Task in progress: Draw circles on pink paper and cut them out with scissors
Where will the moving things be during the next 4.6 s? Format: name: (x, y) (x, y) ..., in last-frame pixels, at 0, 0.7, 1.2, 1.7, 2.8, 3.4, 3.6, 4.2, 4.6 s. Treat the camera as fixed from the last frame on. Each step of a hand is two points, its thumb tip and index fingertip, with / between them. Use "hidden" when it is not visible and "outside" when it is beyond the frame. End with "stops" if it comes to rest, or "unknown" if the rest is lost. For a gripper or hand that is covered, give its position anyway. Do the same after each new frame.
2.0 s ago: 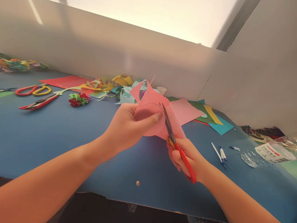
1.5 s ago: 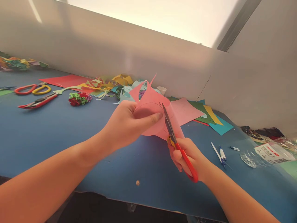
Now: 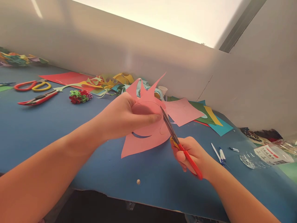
pink paper sheet with drawn circles: (148, 127) (156, 117) (157, 118) (158, 117) (163, 124) (165, 129) stops
left hand: (157, 117)/(147, 125) (162, 109)/(153, 115) (164, 108)/(163, 115) (162, 108)/(157, 120) (165, 117)/(156, 128) (170, 119)/(165, 127) (171, 118)/(167, 126) (169, 117)/(164, 127) (168, 118)/(162, 129)
right hand: (177, 154)/(181, 156) (176, 151)/(178, 154) (177, 150)/(178, 155) (177, 150)/(177, 155) (179, 150)/(181, 155) (179, 149)/(171, 154) (178, 147)/(169, 151) (178, 148)/(173, 155) (177, 148)/(175, 155)

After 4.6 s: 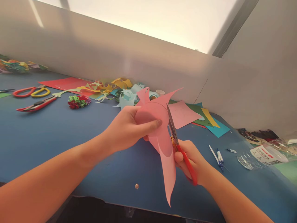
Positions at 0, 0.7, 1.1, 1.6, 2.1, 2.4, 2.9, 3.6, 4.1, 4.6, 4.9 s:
pink paper sheet with drawn circles: (161, 133) (160, 133) (159, 134) (158, 135) (157, 135) (156, 136) (155, 136) (155, 136) (161, 140) (163, 150) (162, 150)
left hand: (164, 122)/(158, 133) (166, 120)/(153, 133) (164, 120)/(149, 133) (160, 121)/(144, 133) (158, 122)/(137, 135) (156, 123)/(136, 134) (152, 123)/(129, 133) (153, 121)/(129, 132) (163, 116)/(161, 122) (165, 120)/(162, 128) (166, 122)/(161, 128)
right hand: (173, 151)/(173, 158) (174, 152)/(173, 158) (173, 152)/(175, 160) (174, 153)/(176, 160) (173, 153)/(174, 160) (171, 152)/(175, 160) (171, 151)/(176, 159) (172, 154)/(176, 162) (171, 151)/(179, 157) (168, 149)/(179, 156) (167, 151)/(181, 156)

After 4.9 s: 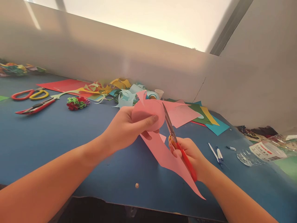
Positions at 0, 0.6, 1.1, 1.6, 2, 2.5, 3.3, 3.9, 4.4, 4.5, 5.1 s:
pink paper sheet with drawn circles: (160, 149) (159, 149) (157, 150) (158, 152) (158, 153) (158, 153) (156, 154) (156, 157) (156, 159) stops
left hand: (164, 121)/(159, 127) (162, 119)/(158, 129) (159, 118)/(155, 130) (158, 118)/(154, 129) (158, 118)/(155, 127) (155, 118)/(153, 128) (155, 115)/(150, 123) (157, 120)/(150, 127) (158, 121)/(149, 130) (157, 121)/(149, 130) (155, 124)/(147, 130)
right hand: (166, 150)/(180, 154) (171, 147)/(179, 155) (166, 146)/(179, 155) (166, 147)/(178, 156) (168, 148)/(178, 155) (168, 149)/(177, 156) (170, 148)/(177, 155) (164, 150)/(171, 156) (166, 151)/(173, 159) (167, 151)/(173, 159) (169, 153)/(178, 158)

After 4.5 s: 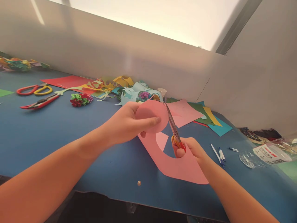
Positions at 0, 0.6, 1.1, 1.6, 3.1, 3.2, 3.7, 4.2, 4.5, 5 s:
pink paper sheet with drawn circles: (161, 158) (161, 159) (160, 159) (158, 158) (155, 157) (155, 157) (155, 158) (153, 159) (139, 159) (130, 160)
scissors with red and yellow handles: (177, 138) (177, 138) (177, 138) (177, 138) (176, 139) (175, 139) (176, 140) (176, 140) (176, 137) (170, 140)
pink paper circle: hidden hidden hidden hidden hidden hidden hidden hidden (151, 115) (154, 123)
left hand: (163, 120)/(154, 129) (160, 123)/(152, 129) (157, 121)/(150, 126) (159, 115)/(153, 121) (155, 117)/(145, 126) (155, 117)/(146, 126) (155, 118)/(139, 125) (153, 118)/(133, 123) (153, 120)/(143, 125) (161, 128)/(159, 127)
right hand: (170, 150)/(177, 158) (173, 152)/(182, 157) (174, 151)/(181, 156) (173, 151)/(183, 154) (170, 150)/(182, 157) (172, 151)/(183, 157) (172, 148)/(181, 157) (171, 149)/(179, 159) (169, 142)/(177, 154) (158, 143)/(173, 144)

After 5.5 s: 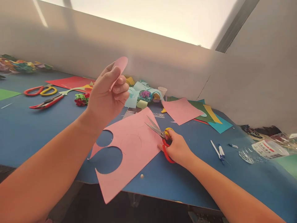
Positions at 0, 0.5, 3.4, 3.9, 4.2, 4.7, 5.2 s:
pink paper sheet with drawn circles: (131, 146) (167, 159) (170, 129) (173, 127) (173, 127) (169, 118) (158, 111)
scissors with red and yellow handles: (163, 136) (193, 122) hidden hidden hidden (205, 114) (190, 120)
pink paper circle: (119, 70) (144, 102) hidden (146, 119) stops
left hand: (129, 71)/(118, 70) (148, 105)/(143, 92) (159, 124)/(159, 123) (163, 130)/(164, 130) (161, 135)/(159, 137) (155, 126)/(157, 127) (159, 119)/(158, 118)
right hand: (159, 146)/(169, 141) (185, 142)/(182, 135) unknown

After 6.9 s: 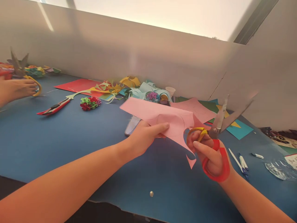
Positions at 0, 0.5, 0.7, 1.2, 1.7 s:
pink paper sheet with drawn circles: (165, 118) (121, 77) (145, 96) (149, 106) (148, 106)
left hand: (171, 124)/(172, 124) (158, 109)/(160, 97) (167, 120)/(169, 112) (178, 131)/(175, 117) (172, 121)/(171, 119)

